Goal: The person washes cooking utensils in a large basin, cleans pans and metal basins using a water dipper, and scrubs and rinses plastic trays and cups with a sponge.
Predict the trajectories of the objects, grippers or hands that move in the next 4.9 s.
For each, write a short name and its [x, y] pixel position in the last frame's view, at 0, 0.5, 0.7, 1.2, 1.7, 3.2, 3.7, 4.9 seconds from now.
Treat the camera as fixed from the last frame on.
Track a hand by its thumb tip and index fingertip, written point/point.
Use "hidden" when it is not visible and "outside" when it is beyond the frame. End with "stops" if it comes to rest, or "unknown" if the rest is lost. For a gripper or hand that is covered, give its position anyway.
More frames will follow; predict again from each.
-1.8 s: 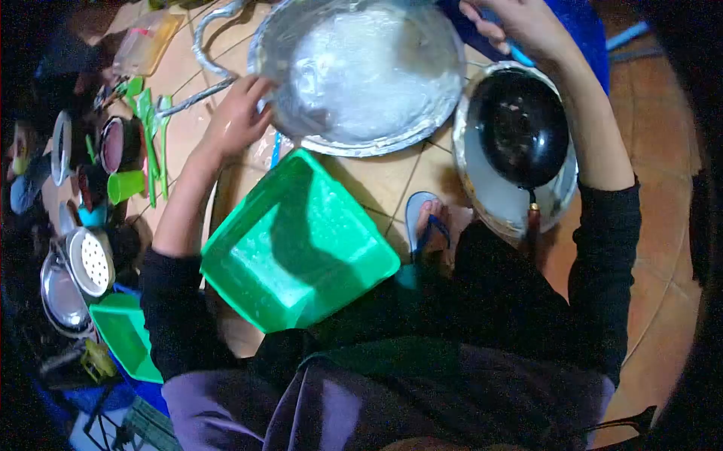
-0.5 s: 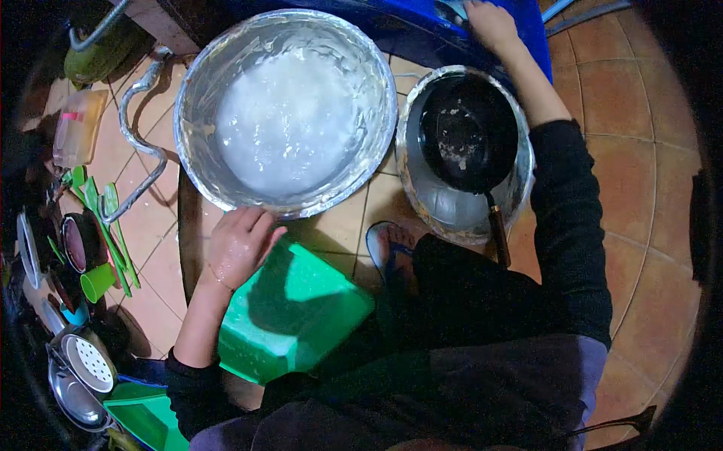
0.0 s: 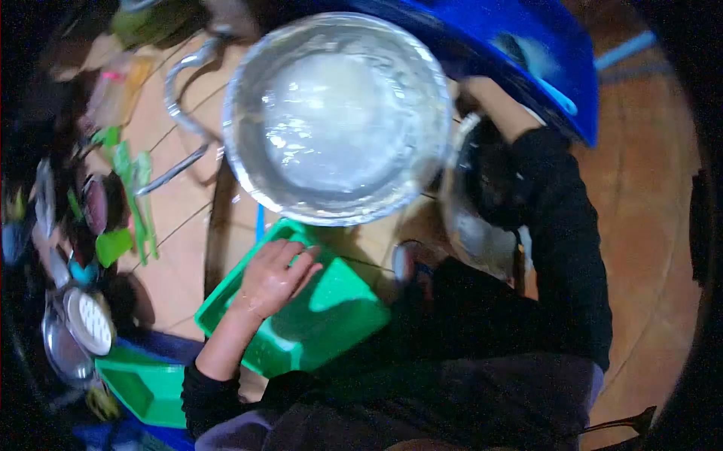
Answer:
large green plastic tray: [300, 307] [300, 307] [300, 307] [300, 307] [300, 307] [202, 282] [182, 185] [177, 178]
light blue water dipper: [526, 61] [526, 61] hidden hidden hidden [539, 62] [524, 41] outside
left hand: [316, 266]/[313, 253] [291, 284]/[288, 272] [291, 287]/[285, 275] [276, 297]/[272, 286] [264, 315]/[268, 301] [90, 298]/[79, 265] [87, 207]/[81, 179] [96, 175]/[75, 130]
right hand: [464, 109]/[467, 104] [445, 102]/[446, 96] [440, 98]/[441, 92] [441, 71]/[438, 60] [272, 7]/outside [525, 69]/[521, 44] [527, 58]/[529, 60] outside

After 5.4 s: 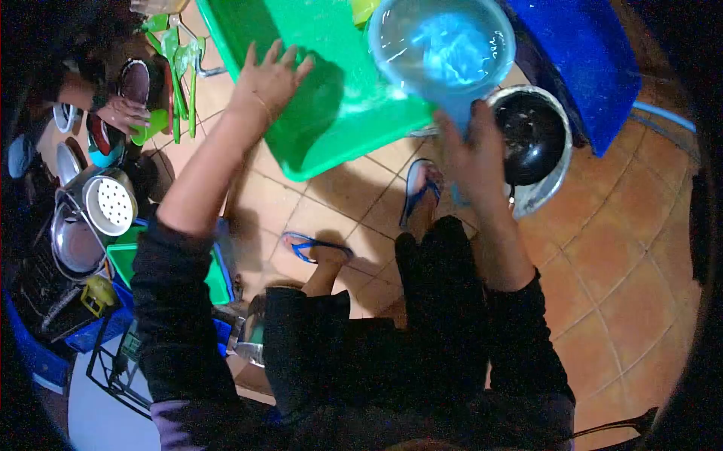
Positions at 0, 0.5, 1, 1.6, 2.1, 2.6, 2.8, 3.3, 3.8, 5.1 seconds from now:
large green plastic tray: [328, 73] [364, 41] [408, 20] [408, 20] [408, 20] [408, 20] [408, 20] [414, 23] [409, 13] [537, 82]
light blue water dipper: [443, 47] [525, 154] [590, 122] [544, 108] [547, 147] [578, 149] [602, 172] [610, 192] [656, 153] hidden
yellow-green plastic cup: [364, 11] [364, 11] [364, 11] [430, 62] [423, 69] [442, 64] [505, 31] hidden hidden hidden
left hand: [281, 76]/[308, 54] [355, 148]/[357, 131] [419, 26]/[394, 31] [439, 65]/[440, 28] [425, 68]/[426, 43] [480, 65]/[464, 75] [563, 40]/[529, 35] [407, 110]/[400, 104] [431, 96]/[420, 96] [575, 59]/[543, 29]
right hand: [442, 114]/[459, 101] [490, 232]/[504, 215] [546, 211]/[553, 195] [515, 197]/[520, 184] [511, 219]/[523, 208] [529, 225]/[553, 206] [554, 241]/[566, 227] [562, 270]/[572, 253] [579, 275]/[585, 260] [650, 306]/[651, 290]

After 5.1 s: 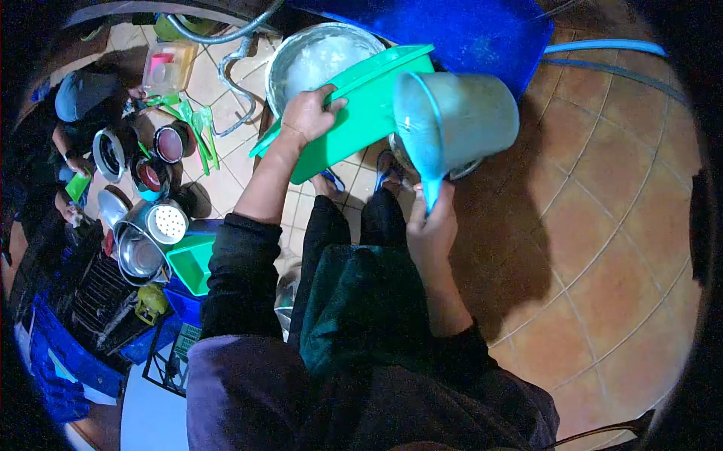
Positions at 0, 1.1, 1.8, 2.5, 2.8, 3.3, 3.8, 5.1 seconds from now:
large green plastic tray: [348, 113] [320, 123] [321, 137] [321, 133] [313, 135] [292, 134] [315, 116] [269, 125]
light blue water dipper: [450, 122] [480, 48] [482, 43] [482, 43] [482, 43] [482, 43] [482, 43] [514, 63]
left hand: [342, 104]/[335, 92] [274, 182]/[278, 170] [253, 189]/[259, 174] [265, 191]/[277, 179] [266, 195]/[276, 185] [297, 182]/[302, 173] [301, 165]/[311, 154] [203, 189]/[194, 182]
right hand: [423, 195]/[429, 186] [458, 74]/[453, 52] [404, 75]/[396, 67] [399, 77]/[407, 62] [395, 75]/[397, 71] [369, 124]/[372, 90] [371, 90]/[373, 96] [489, 48]/[497, 39]

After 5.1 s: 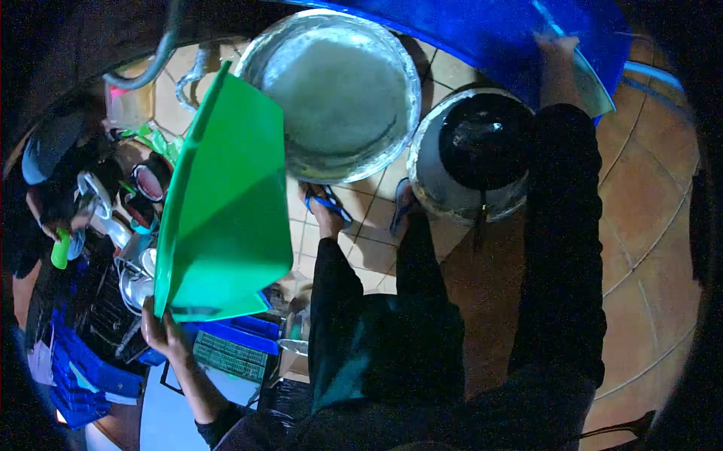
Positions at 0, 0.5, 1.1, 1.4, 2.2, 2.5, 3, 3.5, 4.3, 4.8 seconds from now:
large green plastic tray: [226, 197] [187, 229] [223, 221] [235, 203] [224, 200] [247, 202] [414, 79] [471, 16] [476, 10] [488, 35]
light blue water dipper: [587, 79] [570, 51] [586, 79] [469, 422] outside outside [612, 447] [655, 339] [645, 275] [644, 246]
left hand: [159, 310]/[148, 298] [145, 302]/[143, 289] [177, 274]/[189, 256] [197, 251]/[208, 234] [209, 267]/[235, 236] [228, 288]/[250, 246] [305, 166]/[358, 139] outside/[320, 54] [579, 79]/[551, 5] [575, 111]/[597, 101]
right hand: [547, 46]/[558, 35] [498, 26]/[503, 31] [548, 118]/[531, 94] [486, 293]/[480, 263] [378, 433]/[382, 411] outside/[412, 441] [533, 418]/[541, 391] [546, 363]/[543, 342] [538, 321]/[536, 305] [543, 298]/[542, 289]

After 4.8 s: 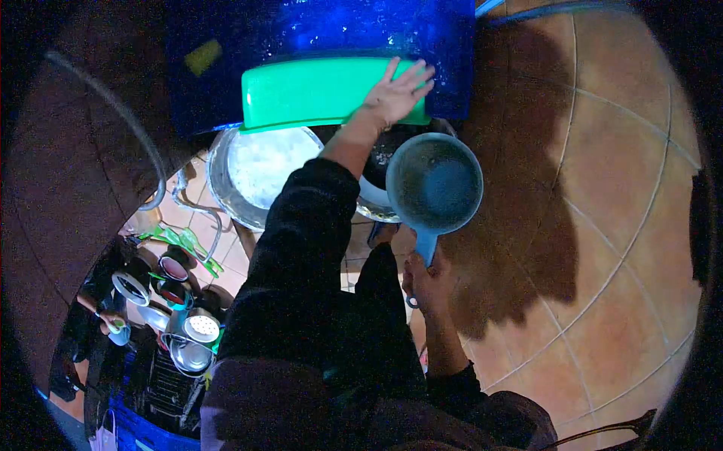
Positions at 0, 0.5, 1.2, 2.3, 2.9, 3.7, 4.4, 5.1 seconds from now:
large green plastic tray: [330, 92] [328, 58] [301, 33] stops
light blue water dipper: [435, 184] [441, 146] [427, 142] [352, 64] [354, 77] [341, 115] [302, 252] [302, 262]
large metal basin with white residue: [262, 171] [262, 171] [262, 171] [262, 171] [287, 150] [293, 168] [300, 217] [300, 229]
left hand: [417, 101]/[431, 80] [370, 61]/[396, 46] [335, 108]/[330, 102] [283, 209]/[273, 198] [264, 228]/[277, 222] [306, 228]/[309, 228] [310, 277]/[308, 270] [265, 247]/[272, 247]
right hand: [409, 251]/[410, 245] [409, 217]/[411, 203] [405, 201]/[405, 189] [357, 89]/[366, 95] [361, 98]/[376, 103] [370, 149]/[363, 137] [329, 289]/[327, 272] [315, 298]/[317, 286]

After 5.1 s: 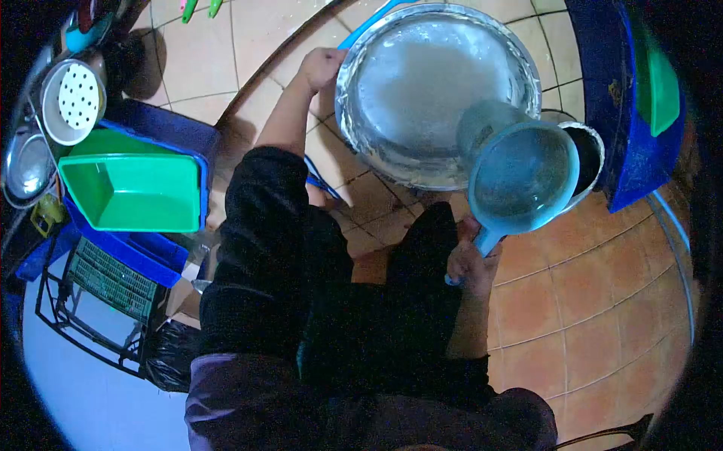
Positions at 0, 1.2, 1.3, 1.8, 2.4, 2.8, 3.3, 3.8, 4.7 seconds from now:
light blue water dipper: [520, 175] [517, 177] [517, 178] [520, 179] [500, 179] [464, 173] [472, 239] [615, 370] hidden
large metal basin with white residue: [437, 96] [453, 100] [453, 100] [441, 98] [362, 116] [306, 132] [298, 152] stops
left hand: [346, 53]/[347, 62] [283, 5]/outside [321, 43]/[305, 22] [352, 138]/[349, 133] [287, 162]/[284, 164] [239, 175]/[234, 174] [265, 211]/[242, 195] [341, 320]/[305, 297] [285, 416]/[264, 406]
right hand: [463, 240]/[463, 217] [464, 237]/[465, 215] [465, 237]/[466, 215] [468, 235]/[469, 216] [451, 239]/[456, 236] [421, 237]/[428, 238] [430, 309]/[434, 284] [550, 420]/[558, 397] unknown

